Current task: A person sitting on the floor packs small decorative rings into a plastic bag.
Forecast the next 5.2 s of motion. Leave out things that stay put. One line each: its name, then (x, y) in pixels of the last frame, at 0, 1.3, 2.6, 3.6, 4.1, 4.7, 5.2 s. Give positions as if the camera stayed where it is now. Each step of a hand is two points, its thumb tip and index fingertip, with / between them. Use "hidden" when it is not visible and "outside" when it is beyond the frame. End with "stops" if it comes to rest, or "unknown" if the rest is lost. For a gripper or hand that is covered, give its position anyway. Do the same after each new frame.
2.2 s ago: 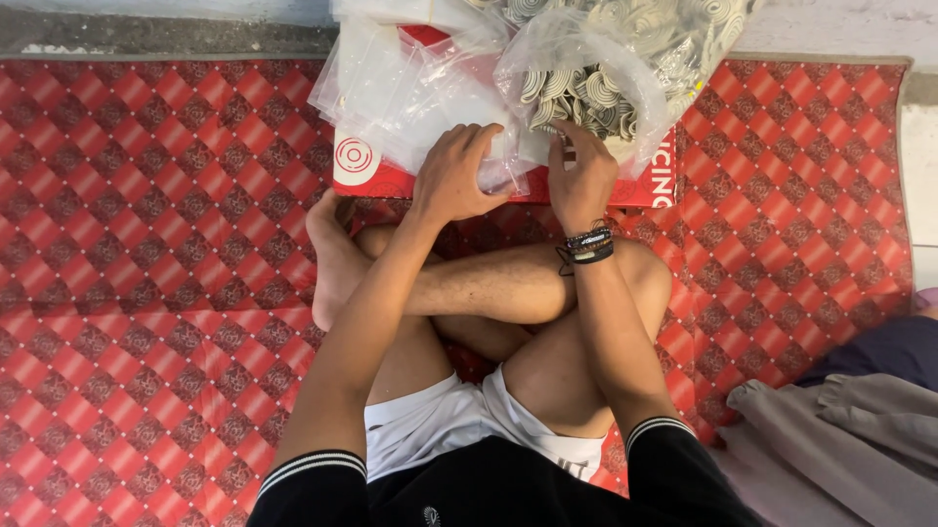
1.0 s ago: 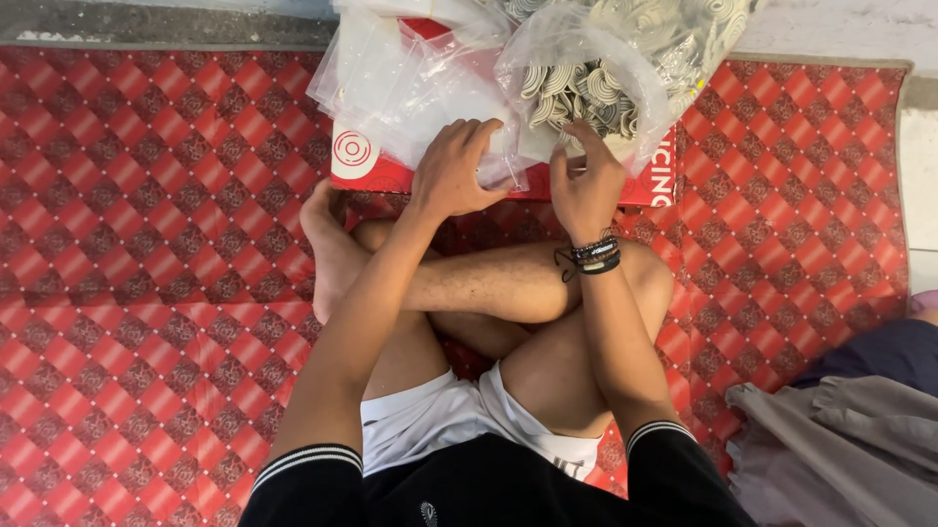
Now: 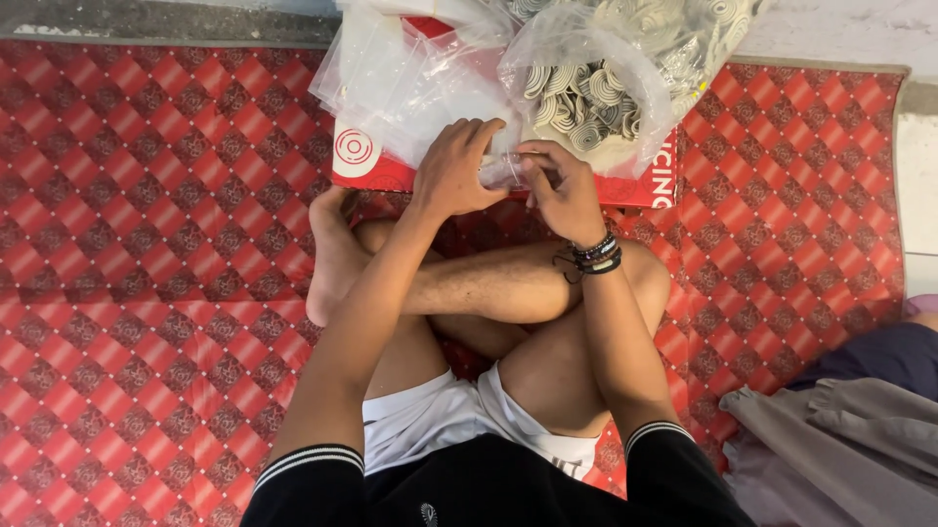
small clear plastic bag: (498, 158) (476, 157) (519, 165) (499, 156) stops
cream spiral-striped disc: (519, 158) (475, 175) hidden hidden hidden hidden hidden
cream spiral-striped disc: hidden hidden hidden (554, 132) (541, 136) stops
left hand: (506, 186)/(502, 125) (457, 108)/(502, 82) (559, 194)/(542, 112) (507, 177)/(493, 117) (509, 180)/(493, 112) (515, 174)/(491, 114) (506, 178)/(491, 115)
right hand: (529, 163)/(520, 152) (579, 156)/(574, 135) (536, 162)/(524, 123) (561, 153)/(566, 134) (546, 148)/(555, 131) (557, 142)/(554, 126) (547, 143)/(544, 118)

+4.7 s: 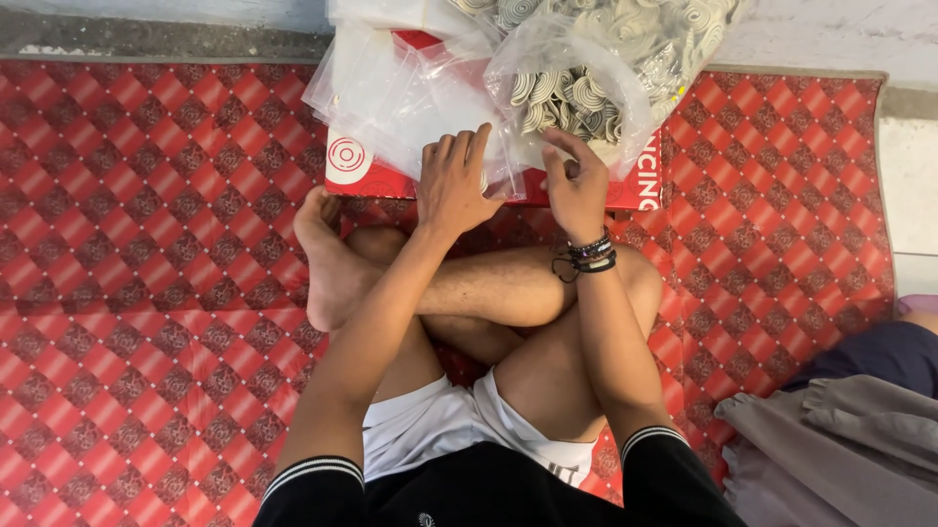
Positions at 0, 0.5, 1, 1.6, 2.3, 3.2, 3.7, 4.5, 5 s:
cream spiral-striped disc: (536, 143) (530, 145) (535, 146) (509, 157) (494, 158) (496, 173) (506, 161) hidden hidden
left hand: (510, 181)/(486, 123) (502, 186)/(486, 124) (503, 187)/(485, 124) (499, 175)/(475, 115) (492, 180)/(480, 115) (539, 217)/(513, 123) (501, 156)/(492, 131) (494, 164)/(491, 140) (490, 164)/(489, 138)
right hand: (551, 149)/(547, 133) (541, 150)/(538, 126) (553, 152)/(550, 123) (526, 167)/(518, 148) (516, 171)/(514, 149) (531, 168)/(506, 163) (533, 169)/(528, 148) (508, 179)/(516, 162) (506, 182)/(498, 171)

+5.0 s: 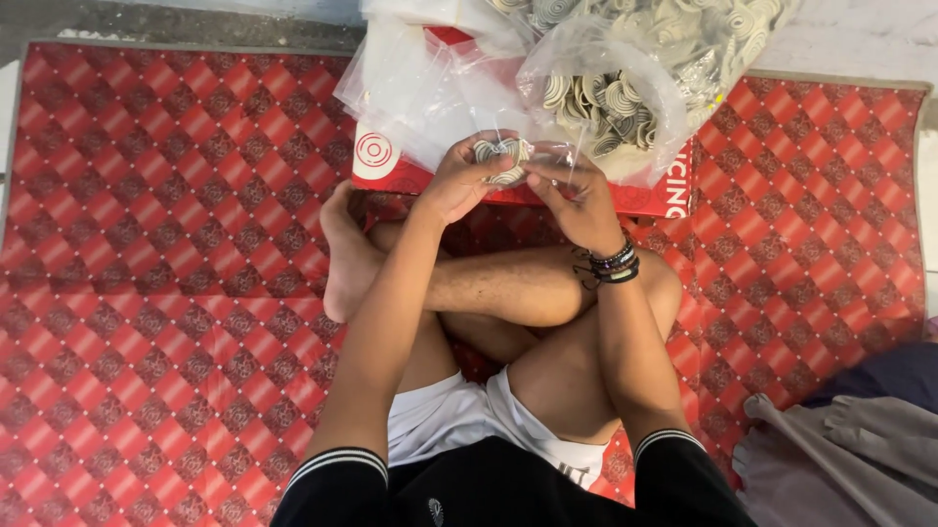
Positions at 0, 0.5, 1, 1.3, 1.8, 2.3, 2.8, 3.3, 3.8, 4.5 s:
small clear plastic bag: (522, 160) (510, 152) (510, 150) (512, 162) (522, 167) (530, 160) (517, 141) (514, 134) (510, 129) (512, 125)
cream spiral-striped disc: hidden hidden hidden hidden hidden hidden (597, 83) (581, 90) (583, 96) (533, 119)
left hand: (513, 160)/(513, 134) (507, 158)/(494, 136) (512, 144)/(504, 131) (514, 147)/(506, 136) (531, 164)/(524, 150) (532, 154)/(530, 136) (500, 135)/(511, 120) (485, 131)/(499, 118) (479, 129)/(493, 111) (475, 129)/(486, 108)
right hand: (529, 180)/(521, 168) (582, 144)/(563, 161) (588, 150)/(552, 156) (554, 157)/(529, 164) (545, 170)/(529, 193) (622, 178)/(586, 172) (570, 118)/(586, 89) (581, 112)/(599, 85) (608, 118)/(614, 98) (587, 123)/(559, 109)

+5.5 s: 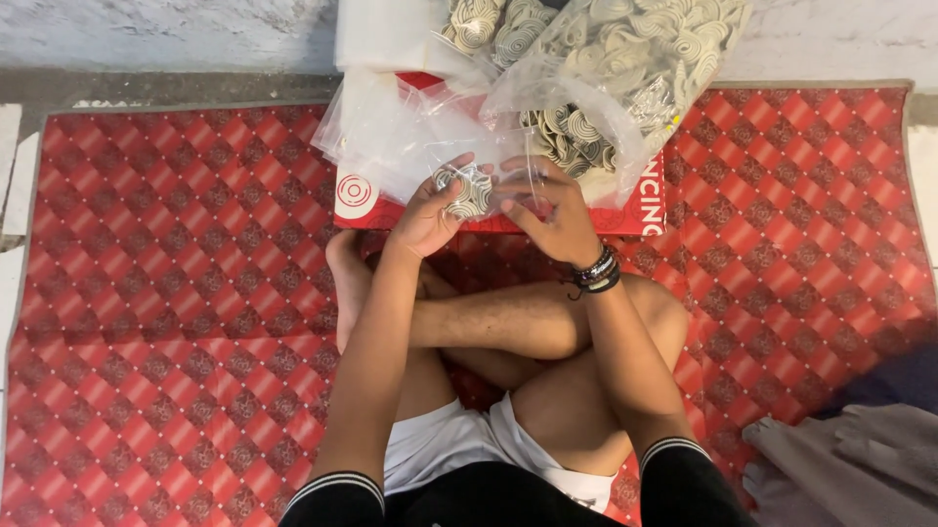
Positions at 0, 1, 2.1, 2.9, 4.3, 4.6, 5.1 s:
cream spiral-striped disc: hidden hidden (548, 136) (545, 156) (504, 181) (493, 182) (490, 181)
right hand: (499, 207)/(493, 190) (545, 147)/(529, 144) (546, 159)/(555, 135) (562, 157)/(569, 127) (530, 181)/(521, 177) (522, 187)/(511, 176) (513, 197)/(510, 181)

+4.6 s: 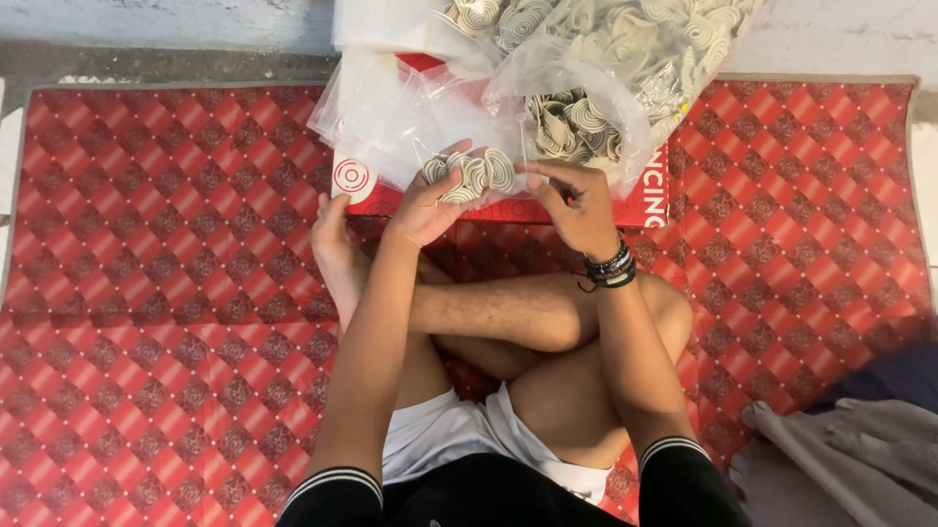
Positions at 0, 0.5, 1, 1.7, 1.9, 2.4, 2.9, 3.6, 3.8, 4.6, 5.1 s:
cream spiral-striped disc: (497, 170) (493, 169) (492, 178) (492, 181) (493, 181) (499, 150) (475, 161) (485, 160) (484, 157) (455, 160) (451, 158)
left hand: (456, 171)/(467, 143) (457, 171)/(469, 143) (459, 171)/(471, 141) (462, 173)/(475, 139) (463, 171)/(478, 137) (466, 176)/(478, 146) (468, 186)/(476, 167) (466, 175)/(475, 143) (462, 174)/(471, 143) (476, 191)/(476, 173) (471, 188)/(472, 172)
right hand: (528, 175)/(516, 164) (517, 185)/(515, 169) (513, 188)/(505, 173) (511, 193)/(505, 181) (509, 195)/(509, 174) (515, 199)/(513, 150) (492, 226)/(482, 164) (498, 183)/(506, 157) (505, 183)/(508, 174) (484, 220)/(475, 163) (487, 209)/(480, 154)

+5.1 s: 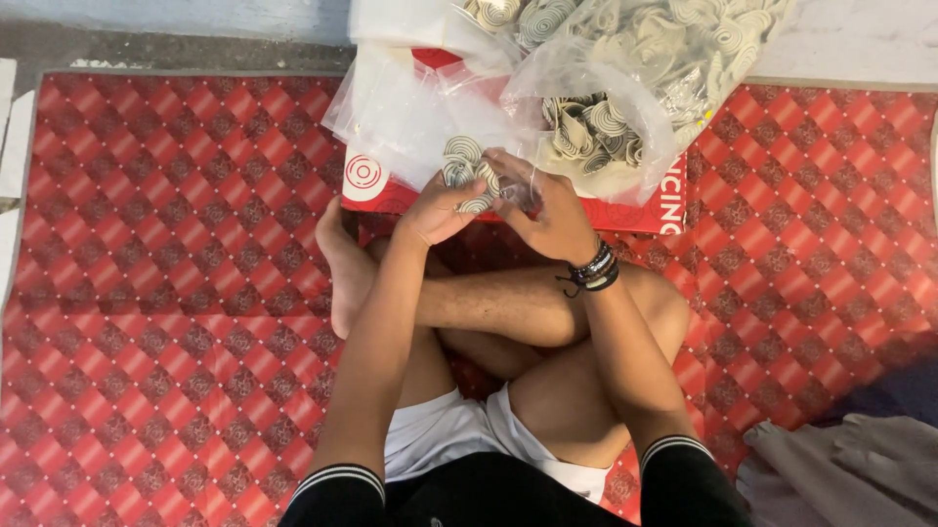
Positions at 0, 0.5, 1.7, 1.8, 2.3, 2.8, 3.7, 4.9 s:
left hand: (482, 185)/(483, 169) (474, 176)/(485, 141) stops
right hand: (498, 208)/(494, 152) (583, 147)/(577, 138) (560, 159)/(562, 149) (555, 166)/(553, 156) (556, 167)/(554, 154) (560, 159)/(562, 149) (565, 148)/(564, 144) (556, 155)/(570, 127)

